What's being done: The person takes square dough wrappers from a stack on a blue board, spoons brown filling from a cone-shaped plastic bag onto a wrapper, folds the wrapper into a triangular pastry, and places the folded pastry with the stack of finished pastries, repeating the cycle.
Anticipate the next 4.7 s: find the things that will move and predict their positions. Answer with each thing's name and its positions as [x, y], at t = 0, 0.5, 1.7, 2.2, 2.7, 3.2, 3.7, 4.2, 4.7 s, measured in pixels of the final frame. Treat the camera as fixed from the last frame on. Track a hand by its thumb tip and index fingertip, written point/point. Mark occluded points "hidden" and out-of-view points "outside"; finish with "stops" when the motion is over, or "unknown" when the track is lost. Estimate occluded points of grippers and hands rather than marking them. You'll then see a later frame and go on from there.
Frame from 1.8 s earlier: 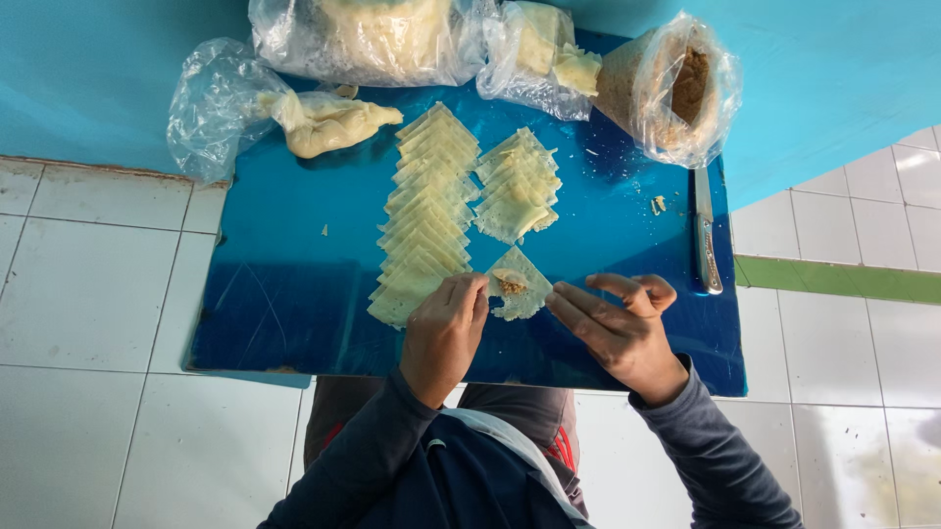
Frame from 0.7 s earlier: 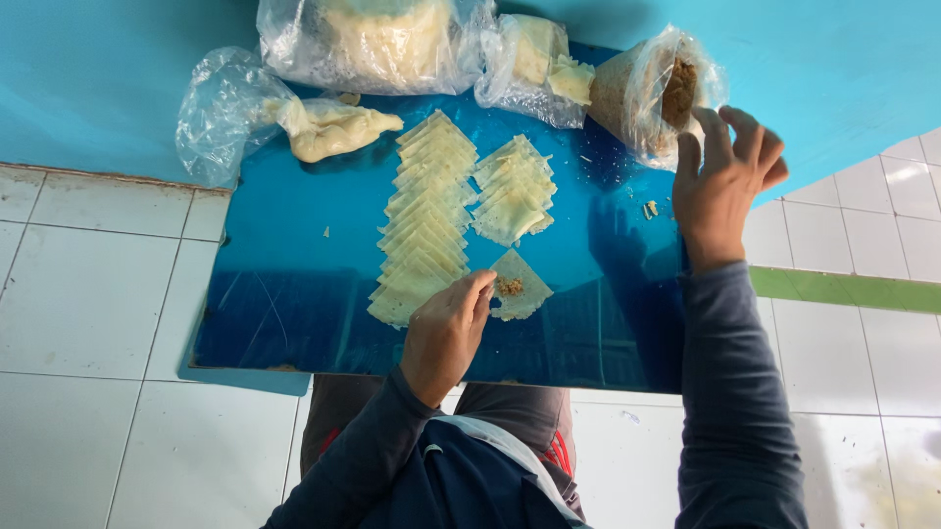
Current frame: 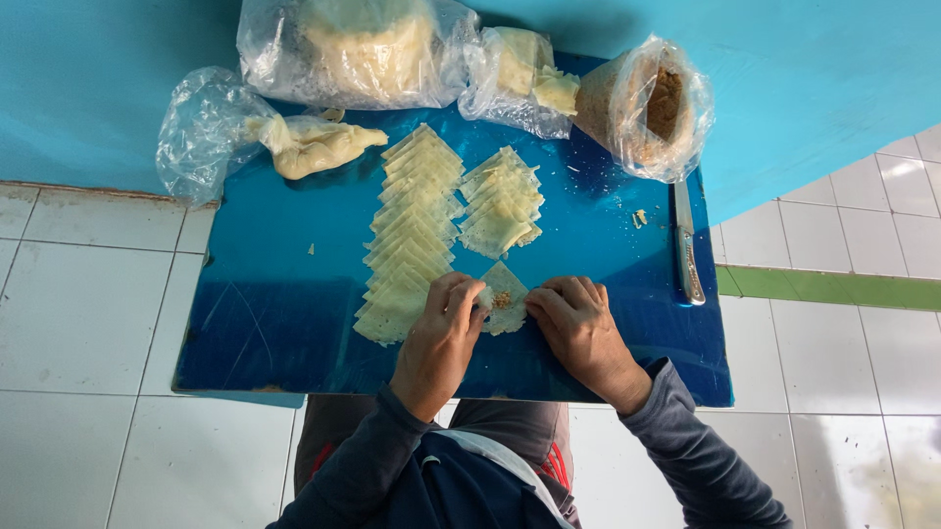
left hand: [489, 312]/[480, 281] [488, 321]/[488, 302] [499, 317]/[491, 294] [495, 288]/[490, 281] [496, 313]/[490, 290] [492, 314]/[482, 308] [494, 332]/[485, 315] [497, 311]/[489, 302] [494, 302]/[484, 295]
right hand: [531, 311]/[531, 297] [538, 303]/[531, 290] [508, 321]/[502, 299] [506, 290]/[505, 277] [506, 309]/[503, 296] [512, 312]/[513, 304] [505, 322]/[506, 311] [505, 322]/[509, 309] [507, 315]/[508, 298]

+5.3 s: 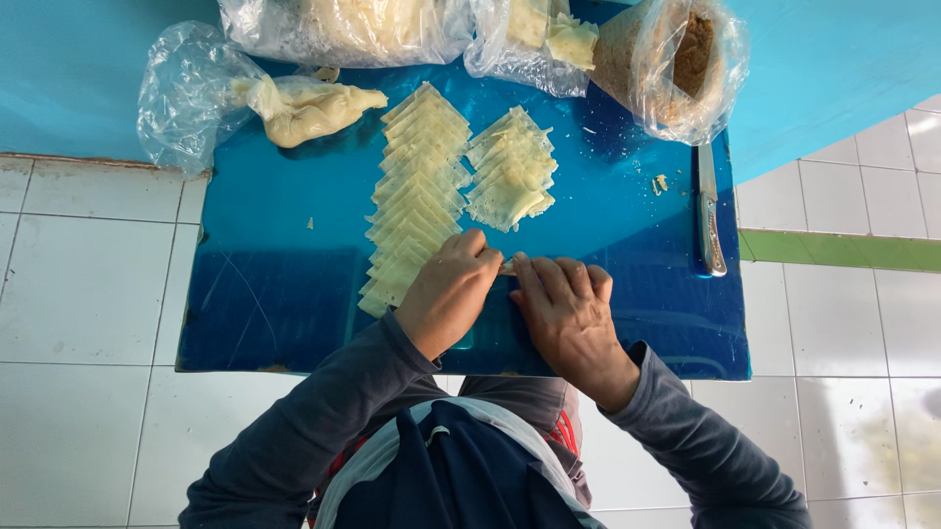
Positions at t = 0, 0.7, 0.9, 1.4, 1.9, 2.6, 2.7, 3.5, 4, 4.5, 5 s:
thin pale dough wrapper: [509, 266] [513, 253] [513, 254] [530, 382] hidden hidden hidden hidden hidden hidden hidden
thin pale dough wrapper: [381, 294] [381, 294] [381, 294] [381, 294] [381, 294] [381, 294] [381, 294] [366, 303] [420, 263] [510, 255] [509, 299]
left hand: [490, 274]/[489, 268] [486, 260]/[487, 250] [497, 257]/[493, 248] [477, 239]/[478, 218] [355, 285]/[346, 272] [376, 296]/[359, 287] [375, 307]/[358, 295] [366, 303]/[358, 289] [378, 306]/[367, 287] [450, 330]/[447, 294] [477, 300]/[464, 286]
right hand: [516, 295]/[518, 255] [516, 270]/[517, 231] [515, 268]/[519, 242] [537, 395]/[536, 374] [471, 347]/[463, 337] [537, 431]/[516, 387] [491, 387]/[475, 357] [391, 299]/[396, 287] [448, 235]/[444, 233] [535, 264]/[536, 258] [563, 288]/[560, 268]

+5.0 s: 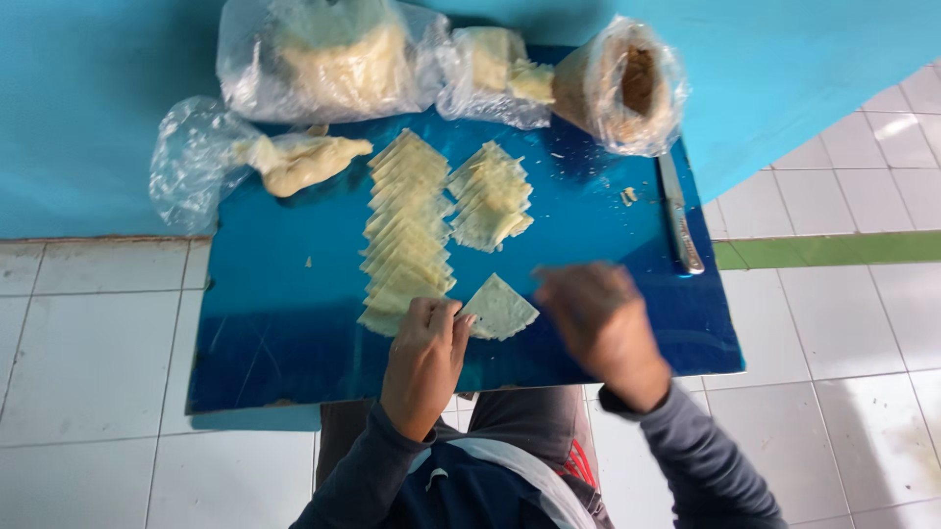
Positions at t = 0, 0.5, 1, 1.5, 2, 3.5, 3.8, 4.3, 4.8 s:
small clear plastic spoon: hidden [643, 109] [647, 101] [652, 94] hidden [663, 88] [645, 91] [646, 104] [657, 94]
right hand: [549, 296]/[543, 277] [653, 118]/[657, 111] [652, 75]/[643, 61] [669, 108]/[661, 93] [650, 80]/[644, 62] [678, 111]/[676, 104] [656, 104]/[656, 94] [670, 111]/[664, 101] [689, 111]/[680, 103]

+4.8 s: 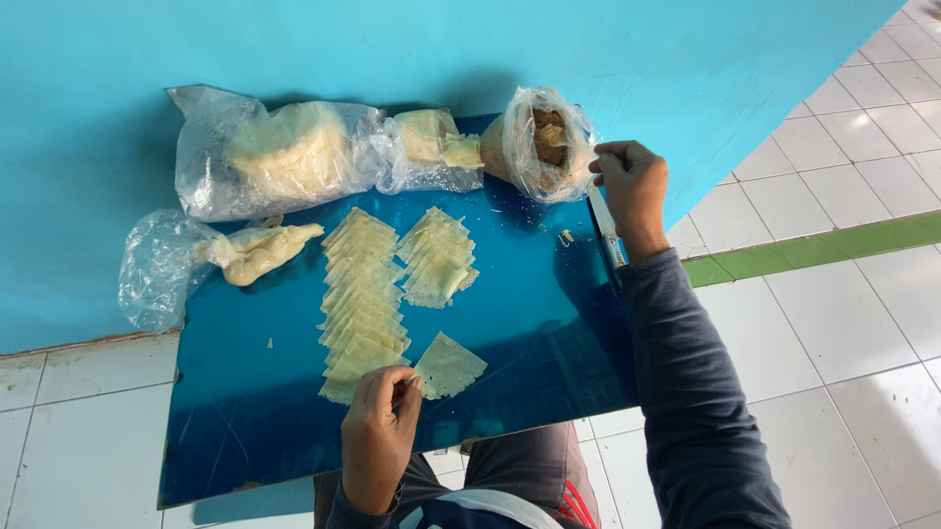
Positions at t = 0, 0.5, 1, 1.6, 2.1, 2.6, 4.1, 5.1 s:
small clear plastic spoon: [576, 145] [560, 219] [479, 357] [481, 373] [463, 375] [482, 370] hidden hidden
left hand: [419, 385]/[408, 372] [416, 385]/[406, 376] [416, 386]/[406, 375] [418, 388]/[407, 378] [420, 387]/[409, 375] [417, 388]/[406, 378] [434, 388]/[424, 365] [442, 396]/[438, 370]
right hand: [607, 156]/[598, 150] [612, 238]/[597, 231] [523, 357]/[512, 349] [523, 389]/[504, 374] [509, 389]/[487, 376] [521, 370]/[498, 369] [478, 373]/[471, 359] [463, 399]/[449, 376]

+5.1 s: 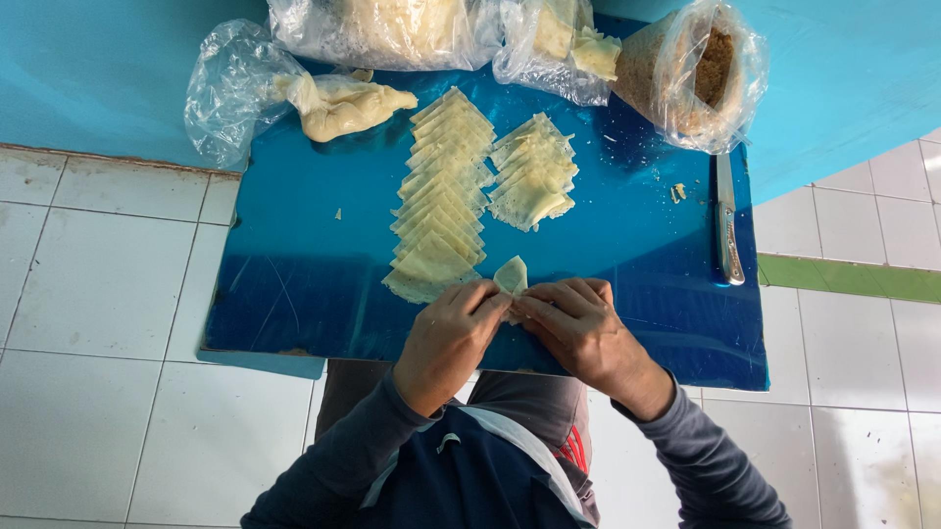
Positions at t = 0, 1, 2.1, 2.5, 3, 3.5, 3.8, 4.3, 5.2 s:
left hand: [503, 320]/[507, 292] [504, 319]/[507, 296] [506, 308]/[500, 299] [504, 321]/[500, 309] [505, 310]/[500, 298] [506, 303]/[494, 293] [508, 304]/[495, 295] [501, 299]/[495, 291] [442, 299]/[443, 265]
right hand: [525, 329]/[519, 302] [525, 325]/[518, 298] [516, 332]/[514, 314] [516, 320]/[513, 309] [513, 319]/[516, 309] [514, 313]/[517, 301] [517, 314]/[518, 296] [528, 318]/[522, 291] [523, 290]/[518, 257]

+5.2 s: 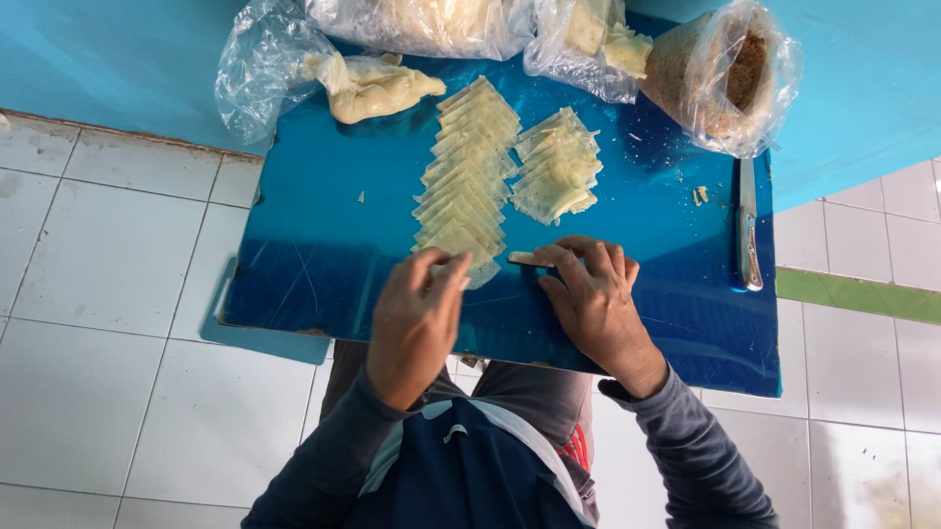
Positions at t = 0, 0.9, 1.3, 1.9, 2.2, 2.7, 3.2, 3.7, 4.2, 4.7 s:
thin pale dough wrapper: [529, 259] [479, 405] hidden hidden hidden hidden hidden hidden hidden hidden
thin pale dough wrapper: [463, 257] [463, 257] [463, 257] [442, 266] [456, 255] [598, 231] [551, 286] [547, 292] stops
small clear plastic spoon: hidden hidden hidden hidden hidden hidden hidden [726, 117] [748, 89] [738, 99]
left hand: [460, 287]/[464, 254] [420, 268]/[403, 246] [421, 263]/[403, 251] [423, 256]/[403, 224] [420, 249]/[414, 223] [484, 288]/[486, 258] [511, 281]/[503, 261] [496, 284]/[489, 277] stops
right hand: [541, 284]/[538, 250] [496, 407]/[483, 388] [503, 346]/[495, 333] [443, 312]/[445, 272] [460, 260]/[467, 249] [577, 265]/[587, 251] [754, 202]/[747, 207] [734, 129]/[745, 113] [758, 88]/[760, 90] [751, 96]/[753, 93]

